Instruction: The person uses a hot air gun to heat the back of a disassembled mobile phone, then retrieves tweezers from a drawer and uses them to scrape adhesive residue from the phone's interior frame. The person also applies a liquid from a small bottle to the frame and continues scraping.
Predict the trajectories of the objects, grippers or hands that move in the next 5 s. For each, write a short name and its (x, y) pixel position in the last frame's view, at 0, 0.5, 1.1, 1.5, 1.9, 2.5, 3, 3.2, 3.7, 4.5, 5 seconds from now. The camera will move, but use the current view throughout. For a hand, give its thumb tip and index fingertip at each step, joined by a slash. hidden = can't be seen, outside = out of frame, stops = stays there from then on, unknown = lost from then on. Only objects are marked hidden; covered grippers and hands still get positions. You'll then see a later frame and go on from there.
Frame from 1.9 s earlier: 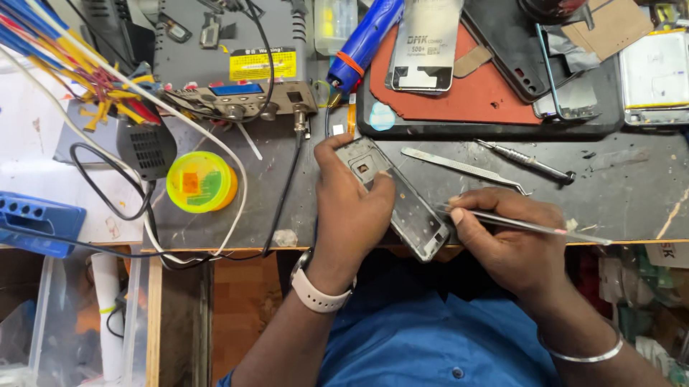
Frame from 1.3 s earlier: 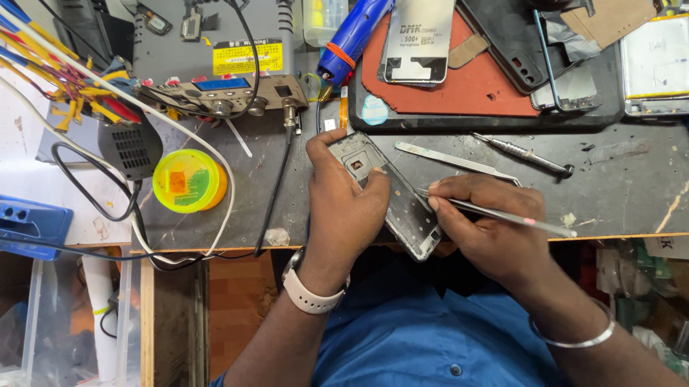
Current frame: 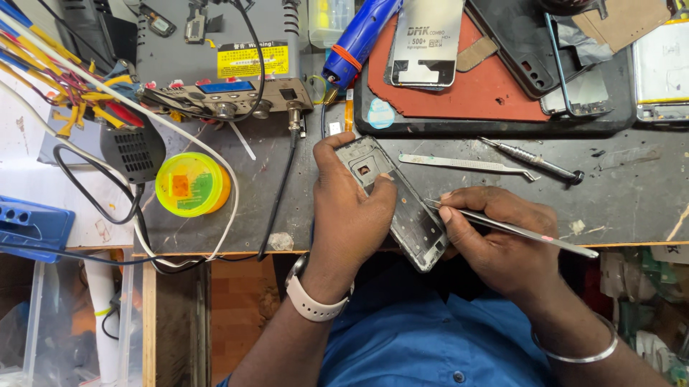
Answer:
disassembled phone frame: (392, 203) (391, 203) (391, 204) (392, 208) (386, 208) (387, 208) (386, 209) (384, 209) (379, 229) (382, 234) (379, 240)
straight metal tweezers with a pink mark: (511, 228) (503, 222) (502, 221) (498, 212) (492, 215) (492, 214) (485, 215) (483, 214) (510, 232) (501, 248) (491, 263)
left hand: (382, 176)/(351, 139) (379, 176)/(349, 140) (380, 175)/(349, 138) (382, 177)/(349, 139) (377, 178)/(343, 138) (377, 179)/(343, 139) (376, 180)/(342, 141) (376, 180)/(343, 141) (369, 197)/(337, 154) (367, 201)/(340, 166) (365, 207)/(335, 170)
right hand: (443, 211)/(447, 201) (439, 210)/(442, 197) (438, 205)/(440, 194) (435, 197)/(436, 185) (430, 203)/(430, 192) (428, 204)/(429, 190) (420, 202)/(421, 188) (415, 199)/(415, 185) (431, 210)/(431, 195) (430, 237)/(433, 222) (420, 245)/(423, 232)

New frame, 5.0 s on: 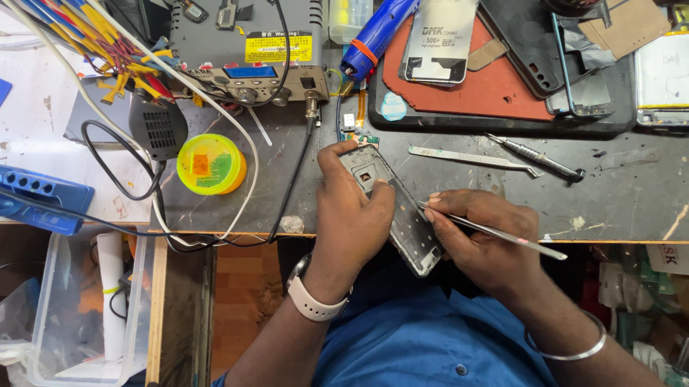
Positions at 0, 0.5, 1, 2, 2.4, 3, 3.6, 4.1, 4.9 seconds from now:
disassembled phone frame: (391, 211) (389, 212) (389, 213) (386, 217) (384, 217) (386, 223) (383, 220) stops
straight metal tweezers with a pink mark: (493, 231) (501, 224) (499, 224) (498, 232) (500, 232) (500, 236) (502, 244) (484, 246) (500, 253)
left hand: (380, 180)/(354, 146) (376, 182)/(351, 147) (376, 183)/(351, 148) (374, 186)/(348, 153) (373, 188)/(347, 154) (374, 192)/(349, 158) (371, 190)/(346, 155) stops
right hand: (428, 215)/(432, 204) (436, 216)/(438, 205) (433, 218)/(435, 206) (433, 225)/(435, 213) (434, 225)/(436, 213) (436, 221)/(437, 210) (434, 234)/(438, 225) (426, 229)/(427, 218) (431, 239)/(434, 230)

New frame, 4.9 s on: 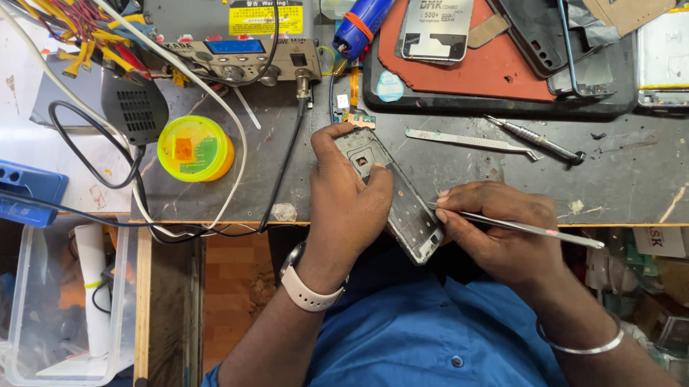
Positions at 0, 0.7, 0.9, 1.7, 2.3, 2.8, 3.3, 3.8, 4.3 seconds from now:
straight metal tweezers with a pink mark: (514, 225) (530, 235) (530, 237) (527, 202) (502, 207) (481, 189) (470, 185) (447, 170) (490, 206)
right hand: (441, 213)/(445, 204) (454, 226)/(459, 220) (453, 226)/(458, 221) (439, 191)/(439, 178) (428, 199)/(432, 190) (415, 184)/(414, 172) (405, 181)/(404, 168) (398, 172)/(399, 157) (431, 190)/(432, 176)

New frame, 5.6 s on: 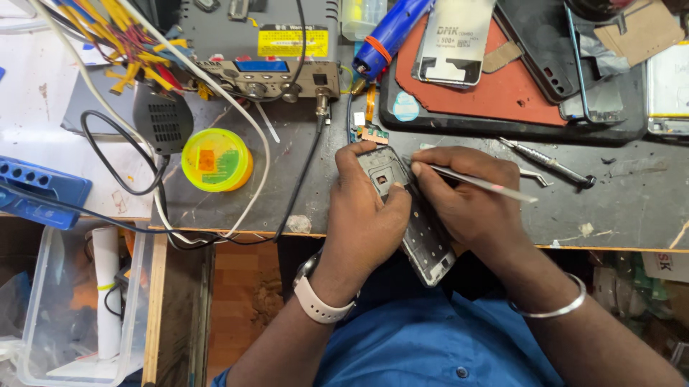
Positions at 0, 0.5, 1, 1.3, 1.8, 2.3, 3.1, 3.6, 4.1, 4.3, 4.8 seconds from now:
disassembled phone frame: (407, 216) (401, 213) (402, 214) (405, 222) (398, 218) (400, 221) (396, 221) (395, 221) (396, 220) (396, 218) (391, 222)
straight metal tweezers with a pink mark: (470, 180) (492, 196) (483, 200) (464, 196) (493, 194) (493, 199) (491, 192) (488, 194) (486, 200) (482, 203) (490, 196)
right hand: (423, 174)/(423, 161) (431, 188)/(430, 176) (424, 188)/(425, 173) (416, 179)/(416, 167) (428, 188)/(426, 179) (427, 192)/(426, 181) (427, 189)/(425, 180) (425, 191)/(424, 181) (423, 191)/(422, 179) (417, 190)/(416, 176) (424, 191)/(425, 182)

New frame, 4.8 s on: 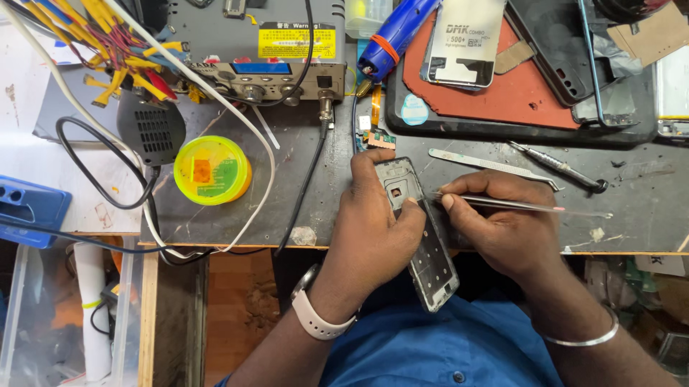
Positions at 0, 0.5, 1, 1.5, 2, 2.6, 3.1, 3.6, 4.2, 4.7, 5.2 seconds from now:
disassembled phone frame: (417, 234) (419, 236) (423, 235) (424, 233) (425, 223) (431, 228) (429, 231) (434, 248) (430, 245) stops
straight metal tweezers with a pink mark: (519, 205) (517, 208) (502, 216) (532, 220) (517, 238) (513, 243) (509, 242) (518, 214) (530, 221) (520, 222) (523, 225)
left hand: (410, 201)/(384, 158) (412, 202)/(386, 156) (414, 200)/(387, 155) (416, 197)/(393, 154) (417, 191)/(396, 149) (422, 196)/(401, 152) (421, 198)/(399, 154) (428, 210)/(408, 164) stops
right hand: (447, 200)/(447, 189) (445, 201)/(445, 190) (441, 203)/(440, 186) (468, 207)/(469, 193) (472, 218)/(470, 204) (470, 219)/(470, 207) (462, 211)/(464, 197) (471, 202)/(467, 182) (480, 212)/(485, 198) (467, 213)/(466, 194) (465, 212)/(461, 196)

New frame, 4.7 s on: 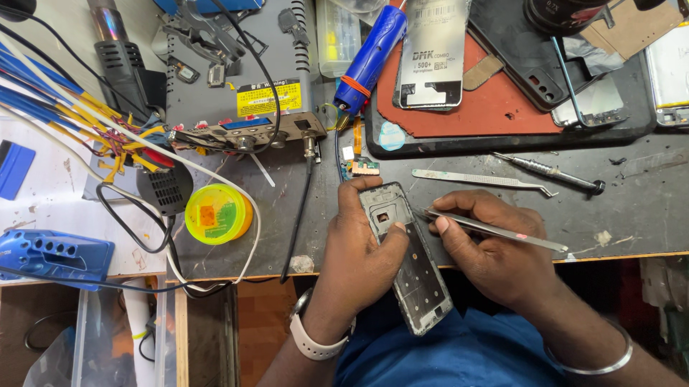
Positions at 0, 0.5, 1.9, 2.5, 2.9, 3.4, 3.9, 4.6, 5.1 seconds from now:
right hand: (441, 225)/(441, 206) (437, 224)/(434, 209) (439, 212)/(428, 206) (437, 213)/(430, 204) (435, 216)/(429, 206) (436, 217)/(429, 208) (433, 219)/(429, 208) (433, 216)/(428, 202) (425, 220)/(422, 203)

